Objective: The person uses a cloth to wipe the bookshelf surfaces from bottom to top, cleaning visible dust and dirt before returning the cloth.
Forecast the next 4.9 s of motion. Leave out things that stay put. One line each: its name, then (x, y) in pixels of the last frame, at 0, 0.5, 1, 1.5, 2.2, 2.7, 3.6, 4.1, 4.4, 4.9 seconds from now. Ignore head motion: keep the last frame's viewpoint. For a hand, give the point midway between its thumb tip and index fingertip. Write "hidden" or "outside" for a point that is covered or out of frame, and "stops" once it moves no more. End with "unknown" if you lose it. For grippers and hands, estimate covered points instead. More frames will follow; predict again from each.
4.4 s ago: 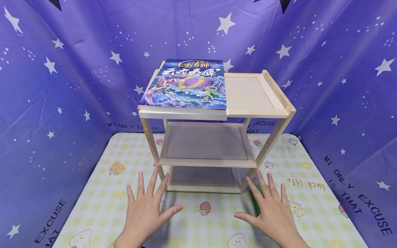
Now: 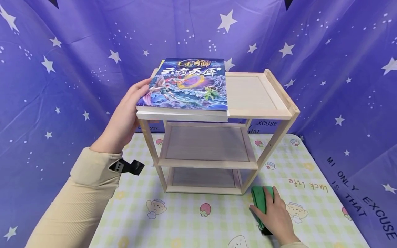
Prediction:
green cloth: (261, 203) (261, 203) (261, 202) (262, 202) (260, 205) (253, 206) (244, 206) (239, 204) (237, 202) (233, 198)
right hand: (263, 197) (264, 199) (266, 199) (266, 200) (265, 203) (257, 204) (247, 205) (243, 202) (241, 199) (237, 197)

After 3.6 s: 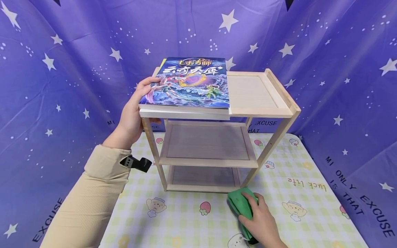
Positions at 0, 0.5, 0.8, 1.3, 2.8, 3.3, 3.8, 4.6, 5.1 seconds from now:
green cloth: (244, 205) (239, 202) (237, 200) (233, 197) (222, 181) (222, 184) (218, 183) (213, 184) (208, 184)
right hand: (247, 204) (242, 201) (240, 198) (237, 195) (228, 182) (228, 189) (226, 188) (220, 189) (215, 189)

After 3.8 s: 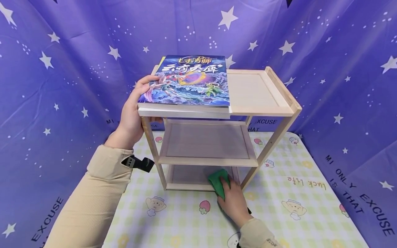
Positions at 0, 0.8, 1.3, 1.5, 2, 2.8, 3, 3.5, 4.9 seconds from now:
green cloth: (218, 183) (213, 183) (208, 183) (206, 183) (201, 183) (193, 183) (191, 184) (186, 183) (176, 182)
right hand: (226, 187) (220, 188) (215, 188) (213, 188) (209, 188) (201, 188) (199, 188) (194, 188) (183, 187)

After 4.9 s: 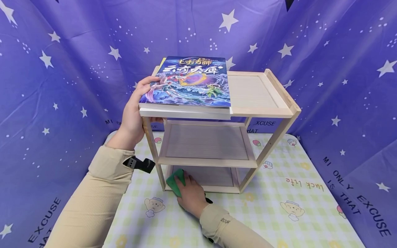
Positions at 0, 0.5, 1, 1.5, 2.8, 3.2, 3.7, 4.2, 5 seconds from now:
green cloth: (175, 183) (175, 183) (176, 184) (177, 184) (183, 185) (186, 185) (190, 185) (193, 186) (198, 186)
right hand: (183, 188) (182, 188) (184, 189) (185, 190) (191, 191) (195, 191) (198, 191) (202, 192) (206, 192)

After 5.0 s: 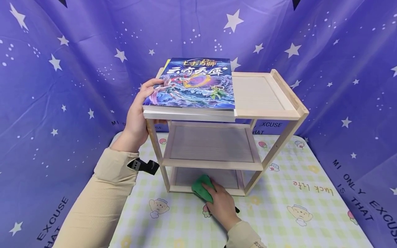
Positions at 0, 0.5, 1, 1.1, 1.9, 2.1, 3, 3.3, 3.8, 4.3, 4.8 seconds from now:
green cloth: (202, 188) (205, 188) (206, 188) (207, 188) (210, 188) (211, 188) (219, 188) (222, 188) (224, 188) stops
right hand: (211, 194) (214, 194) (215, 194) (215, 194) (220, 194) (220, 193) (228, 193) (231, 193) (233, 193) stops

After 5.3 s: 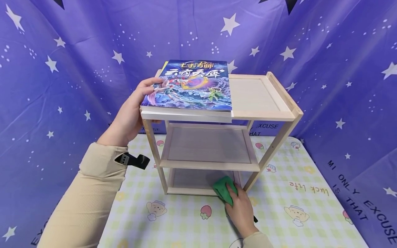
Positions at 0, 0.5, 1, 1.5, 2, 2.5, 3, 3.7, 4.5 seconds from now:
green cloth: (224, 189) (224, 190) (223, 190) (222, 190) (220, 190) (216, 190) (212, 191) (206, 191) (198, 193)
right hand: (233, 194) (233, 194) (233, 194) (231, 194) (229, 195) (225, 195) (220, 194) (215, 196) (205, 199)

